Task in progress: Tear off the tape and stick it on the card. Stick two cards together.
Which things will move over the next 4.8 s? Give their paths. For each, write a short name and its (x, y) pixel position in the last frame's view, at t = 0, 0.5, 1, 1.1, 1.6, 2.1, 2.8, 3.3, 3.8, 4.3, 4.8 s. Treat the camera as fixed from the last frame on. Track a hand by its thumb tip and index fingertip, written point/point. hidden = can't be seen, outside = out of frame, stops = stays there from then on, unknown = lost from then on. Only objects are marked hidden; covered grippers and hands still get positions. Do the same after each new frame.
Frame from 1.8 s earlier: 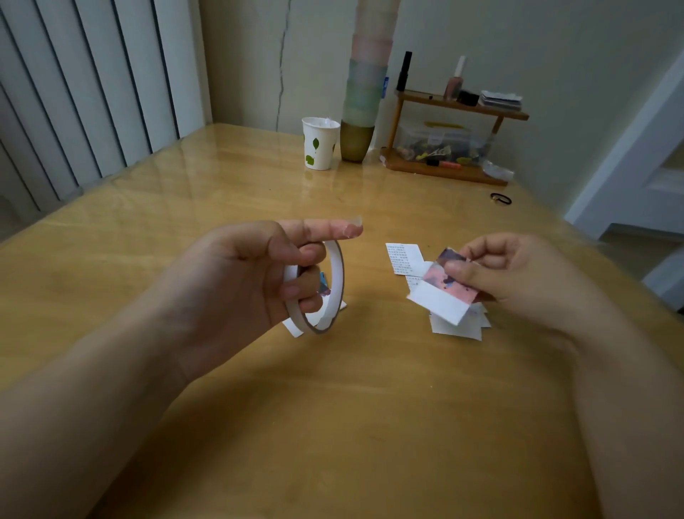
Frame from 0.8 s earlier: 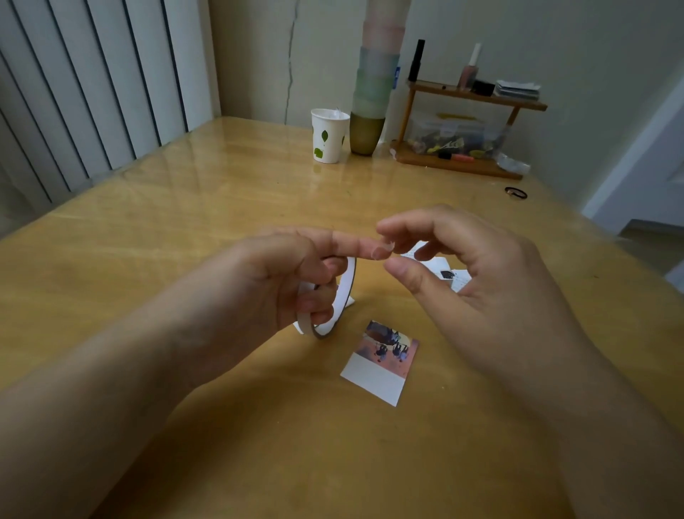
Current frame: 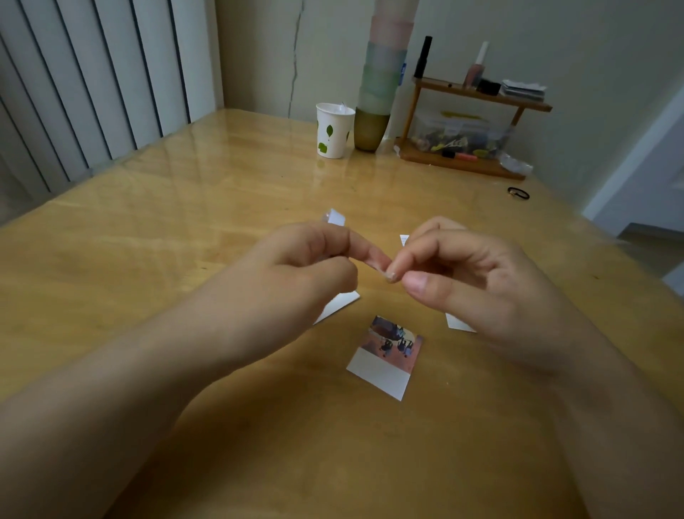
white double-sided tape roll: (333, 219) (303, 244) (334, 272) (338, 273) (338, 280) (336, 281) (331, 293) (328, 280) (326, 274) (326, 274) (317, 217)
white card with printed text: hidden hidden hidden hidden hidden hidden hidden (469, 294) (470, 292) (475, 290) (437, 242)
small clear piece of tape: (389, 274) (388, 340) (386, 352) (387, 352) (388, 351) (389, 351) (389, 351) (389, 351) (389, 351) (389, 351) hidden
left hand: (352, 275)/(399, 269) (359, 314)/(368, 310) (365, 348)/(384, 356) (360, 353)/(389, 359) (352, 355)/(391, 369) (358, 355)/(394, 368) (356, 363)/(363, 367) (355, 371)/(388, 367) (359, 360)/(382, 362) (360, 356)/(379, 364) (367, 275)/(366, 275)
right hand: (402, 284)/(380, 287) (408, 306)/(397, 343) (401, 326)/(386, 357) (401, 329)/(385, 359) (401, 315)/(388, 354) (399, 319)/(386, 343) (417, 316)/(400, 329) (451, 308)/(472, 281) (452, 305)/(471, 282) (457, 292)/(467, 271) (414, 259)/(424, 224)

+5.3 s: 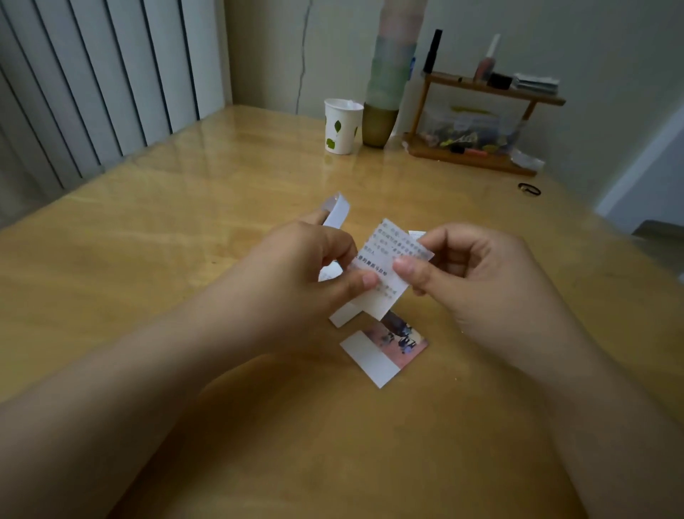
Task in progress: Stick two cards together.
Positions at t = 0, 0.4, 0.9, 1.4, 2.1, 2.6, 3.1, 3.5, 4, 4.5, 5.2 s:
white double-sided tape roll: (335, 212) (315, 226) (316, 244) (313, 249) (312, 253) (305, 256) (299, 256) (297, 256) (295, 252) (309, 221) (317, 210)
white card with printed text: (387, 269) (396, 320) (380, 340) (376, 343) (375, 343) (374, 344) (373, 343) (372, 346) (376, 340) (391, 280) (390, 267)
left hand: (377, 273)/(350, 293) (349, 307)/(333, 300) (342, 321)/(332, 320) (345, 323)/(337, 324) (337, 325)/(339, 336) (353, 335)/(343, 333) (360, 340)/(337, 334) (356, 337)/(339, 336) (357, 333)/(339, 334) (378, 282)/(349, 296) (370, 263)/(354, 293)
right hand: (386, 264)/(393, 262) (400, 306)/(411, 322) (381, 316)/(402, 338) (381, 319)/(401, 342) (385, 321)/(399, 340) (384, 322)/(397, 342) (382, 321)/(396, 341) (377, 324)/(391, 343) (382, 315)/(397, 326) (408, 257)/(416, 272) (408, 249)/(422, 261)

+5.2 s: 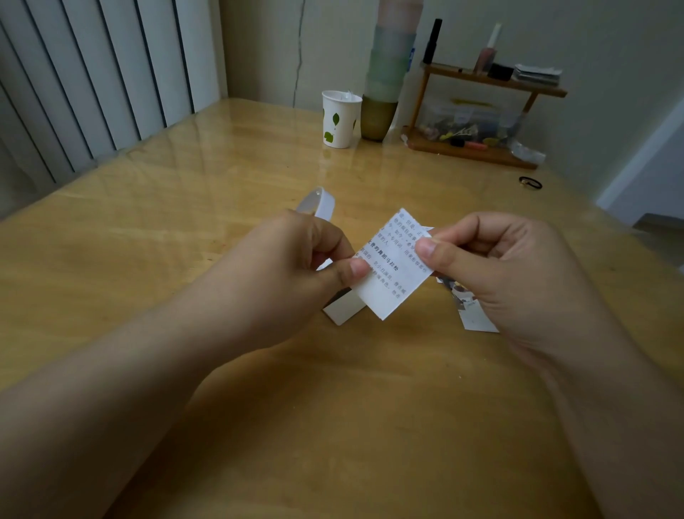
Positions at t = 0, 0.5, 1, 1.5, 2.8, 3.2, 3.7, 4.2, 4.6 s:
white double-sided tape roll: (316, 204) (319, 206) (319, 206) (323, 208) (319, 195) (302, 184) (308, 153) (303, 189) (298, 185)
white card with printed text: (392, 263) (393, 262) (394, 263) (396, 263) (378, 251) (384, 262) (402, 258) hidden hidden
left hand: (372, 260)/(355, 291) (373, 259)/(354, 291) (381, 270)/(354, 286) (379, 264)/(362, 281) (374, 238)/(378, 254) (386, 236)/(383, 224) (417, 296)/(409, 257) (378, 228)/(355, 251) (361, 213)/(359, 246)
right hand: (411, 244)/(425, 256) (412, 239)/(424, 254) (411, 245)/(431, 256) (411, 248)/(440, 257) (408, 233)/(451, 212) (413, 238)/(422, 213) (424, 239)/(427, 240) (416, 226)/(417, 267) (433, 211)/(423, 261)

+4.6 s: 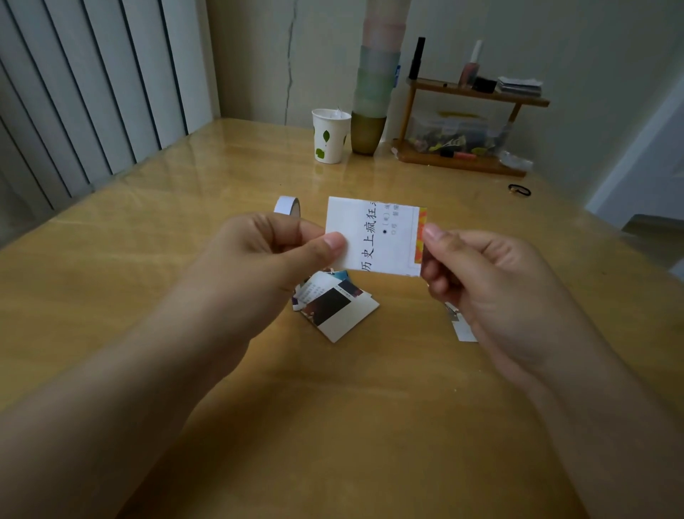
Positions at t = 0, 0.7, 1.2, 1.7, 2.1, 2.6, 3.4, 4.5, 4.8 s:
white double-sided tape roll: (286, 209) (297, 219) (310, 217) (281, 233) (301, 253) (300, 254) (300, 255) (287, 255) (286, 255)
pink and white picture card: (375, 237) (381, 240) (402, 253) (376, 329) (370, 345) (371, 344) (374, 333) (371, 327) (364, 327)
left hand: (348, 234)/(349, 265) (352, 240)/(348, 277) (366, 249)/(371, 280) (366, 322)/(345, 308) (379, 330)/(359, 323) (375, 330)/(357, 321) (376, 331)/(357, 318) (387, 348)/(354, 305) (387, 349)/(354, 305)
right hand: (420, 228)/(412, 277) (417, 240)/(410, 268) (382, 256)/(376, 257) (382, 321)/(418, 332) (352, 330)/(353, 341) (348, 328)/(353, 342) (366, 329)/(375, 336) (365, 318)/(373, 327) (359, 327)/(368, 337)

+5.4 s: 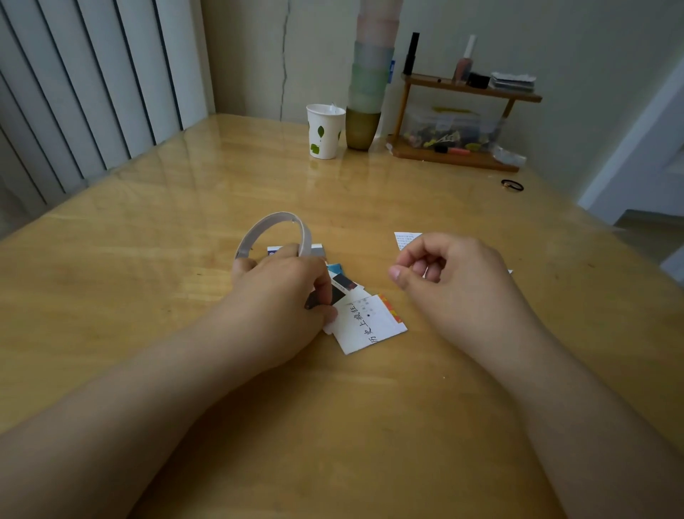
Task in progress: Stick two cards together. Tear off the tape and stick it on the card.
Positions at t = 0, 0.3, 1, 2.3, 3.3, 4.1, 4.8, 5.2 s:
white double-sided tape roll: (274, 244) (285, 242) (302, 217) (346, 241) (340, 236) (349, 235) (354, 268) (357, 288)
pink and white picture card: (367, 322) (357, 317) (331, 286) hidden hidden hidden hidden hidden
small white-backed piece of tape: hidden hidden hidden hidden (378, 235) (371, 247) (356, 255) (360, 250)
left hand: (339, 295)/(326, 298) (379, 333)/(346, 293) (342, 254)/(334, 188) (376, 269)/(381, 284) (372, 263)/(383, 274) (370, 252)/(382, 280) (345, 258)/(351, 293) (361, 253)/(358, 285)
right hand: (389, 265)/(392, 271) (367, 326)/(390, 293) (383, 264)/(385, 247) (368, 254)/(369, 232) (362, 252)/(377, 192) (365, 252)/(363, 236) (357, 259)/(357, 260) (359, 254)/(359, 256)

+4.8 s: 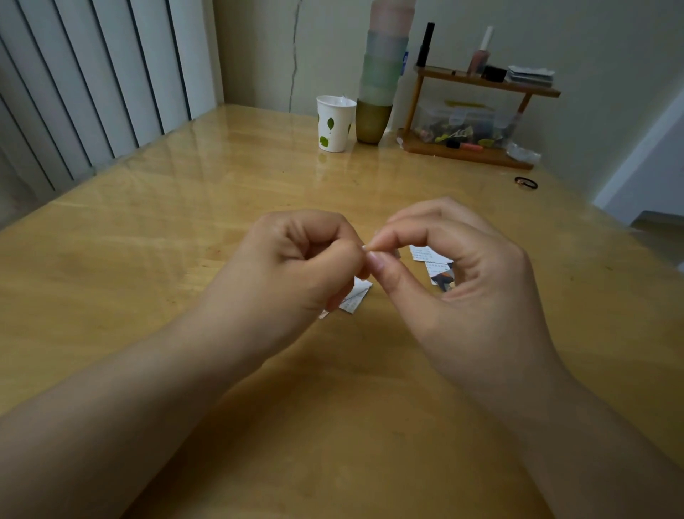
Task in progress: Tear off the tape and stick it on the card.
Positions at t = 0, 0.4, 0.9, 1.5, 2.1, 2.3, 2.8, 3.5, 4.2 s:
white double-sided tape roll: (364, 264) (367, 285) (340, 239) (374, 293) (377, 297) (376, 303) (372, 300) (375, 327) (389, 343)
small white-backed piece of tape: (367, 249) (370, 245) (385, 230) (393, 196) (376, 206) (373, 212) (371, 210) (406, 220) (421, 217)
left hand: (355, 252)/(360, 289) (372, 248)/(368, 282) (331, 208)/(355, 229) (358, 237)/(405, 211) (356, 231)/(416, 223) (369, 232)/(413, 235) (357, 235)/(407, 231) (385, 278)/(433, 225) (403, 305)/(443, 202)
right hand: (367, 254)/(367, 255) (370, 249)/(370, 251) (387, 252)/(363, 238) (446, 228)/(383, 199) (432, 232)/(367, 197) (435, 231)/(370, 196) (435, 233)/(385, 192) (416, 233)/(411, 227) (419, 231)/(413, 228)

